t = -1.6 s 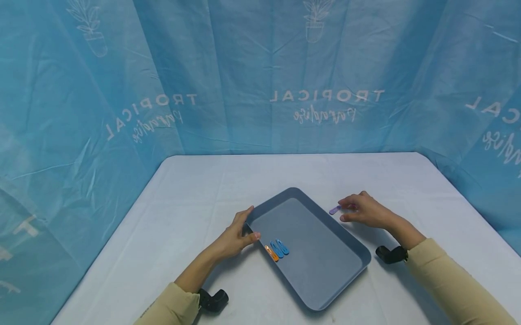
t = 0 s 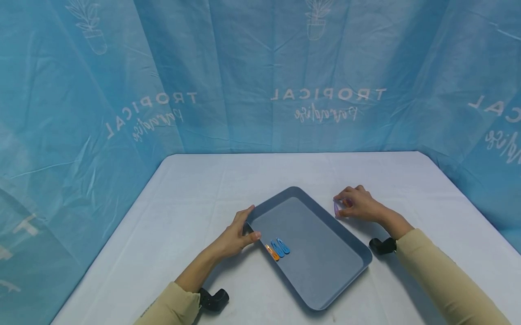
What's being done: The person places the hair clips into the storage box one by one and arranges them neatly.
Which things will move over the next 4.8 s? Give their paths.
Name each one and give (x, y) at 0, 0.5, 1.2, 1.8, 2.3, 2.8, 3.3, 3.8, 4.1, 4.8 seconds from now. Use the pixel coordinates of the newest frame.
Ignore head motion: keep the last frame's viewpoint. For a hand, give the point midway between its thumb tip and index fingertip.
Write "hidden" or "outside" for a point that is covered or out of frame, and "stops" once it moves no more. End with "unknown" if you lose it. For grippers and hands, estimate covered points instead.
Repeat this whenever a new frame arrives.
purple hair clip: (337, 209) (337, 210) (335, 208) (333, 194) (317, 198) (299, 215) (291, 228) (288, 236) (287, 239) (287, 242)
right hand: (328, 206) (328, 208) (328, 205) (325, 193) (308, 198) (291, 214) (282, 227) (279, 236) (279, 238) (280, 242)

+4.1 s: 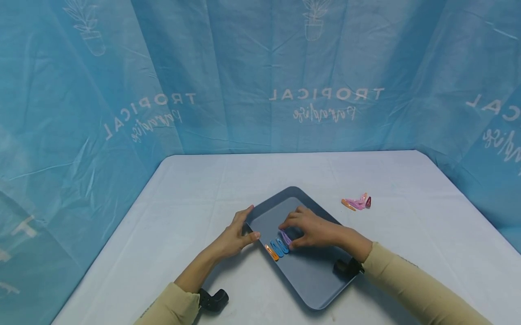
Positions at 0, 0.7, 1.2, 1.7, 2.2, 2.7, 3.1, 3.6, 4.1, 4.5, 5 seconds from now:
right hand: (278, 238) (279, 242) (279, 242) (278, 243) (281, 235) (296, 212) (318, 198) (343, 192) (356, 194) (359, 198) (362, 200)

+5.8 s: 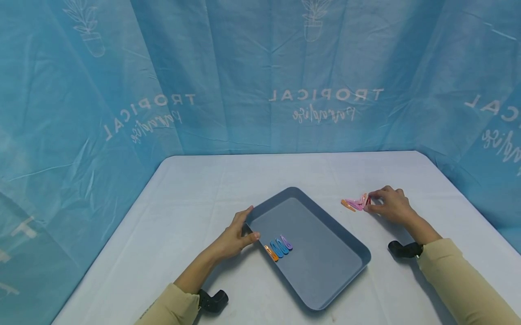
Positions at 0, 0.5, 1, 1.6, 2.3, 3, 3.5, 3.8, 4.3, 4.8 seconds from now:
dark red hair clip: (367, 202) (366, 201) (361, 194) (339, 190) (314, 198) (298, 215) (291, 225) (290, 231) (290, 236) (290, 238)
right hand: (360, 202) (360, 201) (353, 195) (331, 192) (306, 200) (291, 216) (284, 227) (283, 231) (282, 236) (282, 238)

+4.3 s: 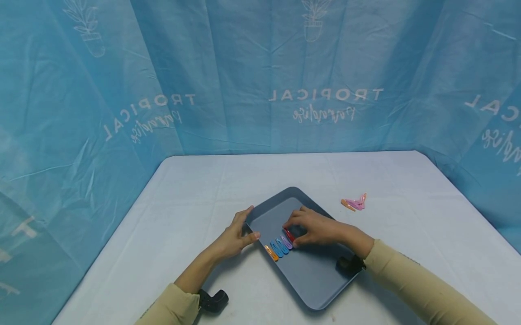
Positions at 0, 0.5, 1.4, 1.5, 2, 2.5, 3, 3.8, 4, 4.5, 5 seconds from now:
right hand: (282, 236) (282, 238) (282, 240) (282, 240) (287, 228) (305, 207) (324, 201) (342, 210) (343, 211) (343, 210) (334, 206)

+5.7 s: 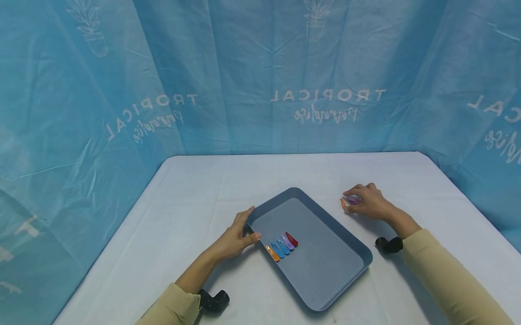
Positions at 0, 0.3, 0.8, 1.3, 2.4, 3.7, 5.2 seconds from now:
orange hair clip: (344, 206) (344, 205) (344, 205) (342, 204) (320, 198) (298, 227) (296, 237)
right hand: (338, 202) (338, 203) (336, 203) (335, 201) (311, 198) (290, 227) (287, 236)

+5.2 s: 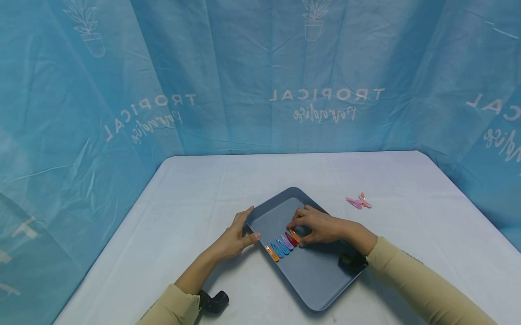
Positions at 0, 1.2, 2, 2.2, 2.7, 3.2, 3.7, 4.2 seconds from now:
right hand: (286, 236) (297, 214) (336, 194) (342, 194) (354, 198) (359, 201) (357, 200) (355, 201)

